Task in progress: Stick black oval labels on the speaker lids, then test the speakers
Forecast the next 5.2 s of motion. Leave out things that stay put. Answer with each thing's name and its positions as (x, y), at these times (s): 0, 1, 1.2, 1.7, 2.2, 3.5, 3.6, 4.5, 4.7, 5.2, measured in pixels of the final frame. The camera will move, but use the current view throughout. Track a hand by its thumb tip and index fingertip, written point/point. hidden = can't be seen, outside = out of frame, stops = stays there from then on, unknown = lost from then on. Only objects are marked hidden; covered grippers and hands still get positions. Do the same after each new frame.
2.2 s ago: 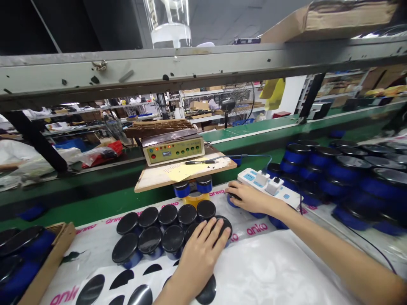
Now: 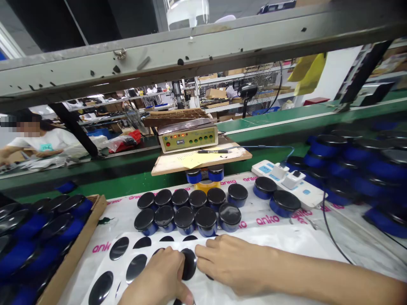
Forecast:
blue speaker with black lid: (284, 204) (282, 205) (283, 203) (286, 212) (251, 214) stops
black oval label: (188, 263) (257, 162) (272, 170) (273, 189) (236, 191) (253, 157) (251, 166) (259, 204) (257, 208) (253, 207)
left hand: outside/(180, 286) (261, 299)/(251, 282) (261, 290)/(251, 277) (257, 288)/(252, 280) (259, 291)/(251, 278) (260, 287)/(249, 279) (259, 285)/(250, 280) (255, 226)/(238, 205) (254, 225)/(239, 204) (252, 222)/(240, 205)
right hand: (219, 273)/(208, 271) (262, 193)/(259, 166) (282, 204)/(273, 175) (281, 213)/(282, 193) (247, 217)/(246, 194) (252, 188)/(253, 164) (257, 192)/(254, 170) (267, 191)/(267, 202) (262, 195)/(268, 210) (258, 196)/(263, 209)

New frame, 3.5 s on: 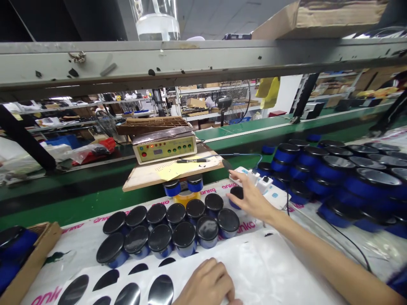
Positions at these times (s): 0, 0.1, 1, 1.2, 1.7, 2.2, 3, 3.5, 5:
blue speaker with black lid: (228, 223) (228, 223) (228, 223) (228, 223) (228, 223) (228, 223) (228, 223) (231, 220) (248, 216)
black oval label: (228, 166) (226, 175) (234, 214) (233, 218) (230, 219) (229, 221) (228, 221) (231, 219) hidden
left hand: (239, 303)/(228, 297) (238, 302)/(229, 298) (232, 235)/(216, 215) (231, 235)/(217, 214) (229, 232)/(218, 215) (230, 231)/(218, 215) (230, 233)/(218, 215) (233, 229)/(224, 205) (236, 241)/(226, 205)
right hand: (227, 196)/(228, 173) (233, 200)/(229, 178) (240, 199)/(241, 209) (236, 204)/(243, 218) (233, 205)/(239, 217) (232, 207)/(238, 217) (232, 211)/(238, 217) (238, 210)/(241, 216) (262, 226)/(255, 203)

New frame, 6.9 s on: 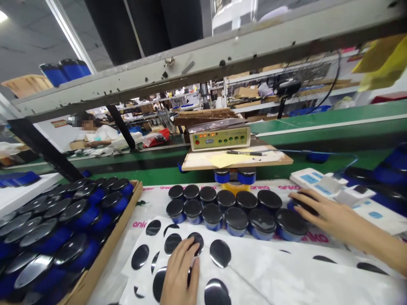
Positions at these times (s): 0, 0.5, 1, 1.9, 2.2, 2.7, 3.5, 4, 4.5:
black oval label: (217, 293) (217, 293) (217, 293) (255, 286) (328, 183) (318, 202) (312, 202) stops
left hand: (195, 260)/(199, 246) (195, 265)/(200, 248) (194, 265)/(200, 248) (191, 261)/(194, 245) (274, 226)/(267, 207) (315, 219)/(303, 198) (311, 218)/(301, 199) stops

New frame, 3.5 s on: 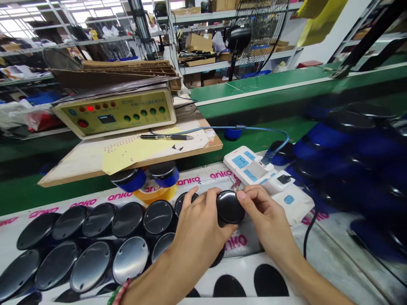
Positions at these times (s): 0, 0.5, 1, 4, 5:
blue speaker with black lid: (230, 209) (228, 210) (227, 208) (221, 203) (221, 203)
black oval label: (230, 206) (230, 206) (228, 204) (219, 205) (219, 205)
black oval label: hidden hidden hidden (176, 226) (187, 207)
left hand: (229, 220)/(223, 196) (230, 219)/(222, 196) (230, 221)/(223, 198) outside (180, 224)/(185, 196)
right hand: (240, 193)/(243, 204) (240, 198)/(243, 205) (235, 196)/(244, 198) (182, 239)/(199, 230) (196, 193)/(202, 202)

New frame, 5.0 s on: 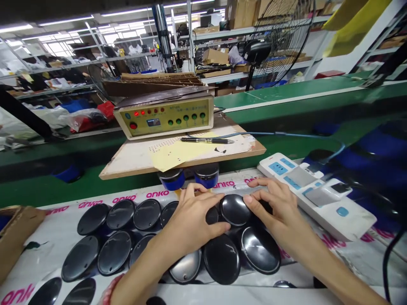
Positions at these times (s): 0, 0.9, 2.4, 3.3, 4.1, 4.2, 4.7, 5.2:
black oval label: (235, 209) (234, 211) (229, 223) stops
black oval label: hidden hidden outside hidden (201, 216) stops
left hand: (229, 226)/(230, 199) (228, 225)/(228, 198) (165, 263)/(164, 271) outside (198, 237)/(197, 206) (199, 237)/(197, 206) (198, 233)/(196, 206) (198, 233)/(195, 207)
right hand: (247, 196)/(248, 207) (243, 199)/(248, 208) (222, 280)/(207, 257) unknown

